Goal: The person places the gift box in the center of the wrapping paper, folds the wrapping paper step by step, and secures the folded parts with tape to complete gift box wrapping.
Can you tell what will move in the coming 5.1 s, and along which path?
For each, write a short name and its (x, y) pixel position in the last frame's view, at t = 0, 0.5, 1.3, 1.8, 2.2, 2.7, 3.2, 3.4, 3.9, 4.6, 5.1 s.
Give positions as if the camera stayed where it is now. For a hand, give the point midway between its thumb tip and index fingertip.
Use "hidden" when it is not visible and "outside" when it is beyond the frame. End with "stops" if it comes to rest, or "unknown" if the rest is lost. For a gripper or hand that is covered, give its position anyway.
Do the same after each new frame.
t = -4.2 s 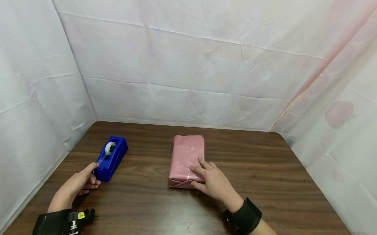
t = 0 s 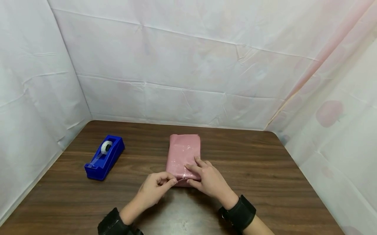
left hand: (175, 184) (183, 185) (182, 185) (183, 185) (184, 182) (182, 181) (179, 183) (183, 184) (183, 181) (182, 181) (178, 185)

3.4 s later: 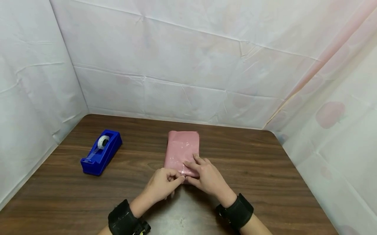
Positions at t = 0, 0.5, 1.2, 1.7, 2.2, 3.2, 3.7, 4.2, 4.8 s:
left hand: (182, 182) (182, 179) (181, 179) (176, 183) (175, 180) (181, 176) (182, 176) (183, 175) (166, 161)

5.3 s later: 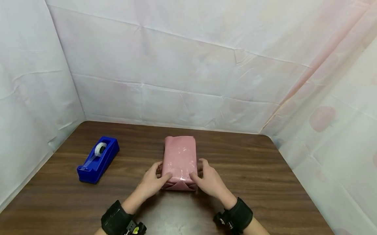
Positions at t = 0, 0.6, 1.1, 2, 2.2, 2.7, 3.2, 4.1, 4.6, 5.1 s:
left hand: (166, 169) (167, 170) (167, 172) (170, 167) (170, 166) (170, 165) (172, 164) (173, 164) (169, 161) (169, 160)

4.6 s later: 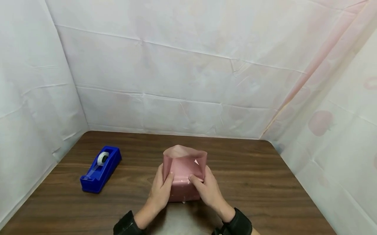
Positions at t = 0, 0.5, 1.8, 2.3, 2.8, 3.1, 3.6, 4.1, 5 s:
right hand: (191, 171) (193, 169) (194, 170) (194, 170) (195, 167) (195, 172) (196, 175) (198, 175) (202, 177)

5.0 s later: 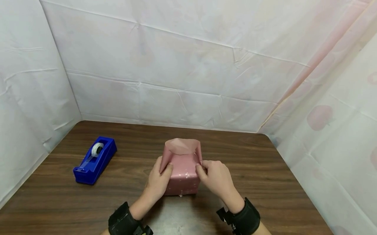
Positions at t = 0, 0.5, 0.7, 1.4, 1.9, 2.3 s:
right hand: (201, 172) (201, 168) (202, 166) (203, 157) (198, 174) (199, 175)

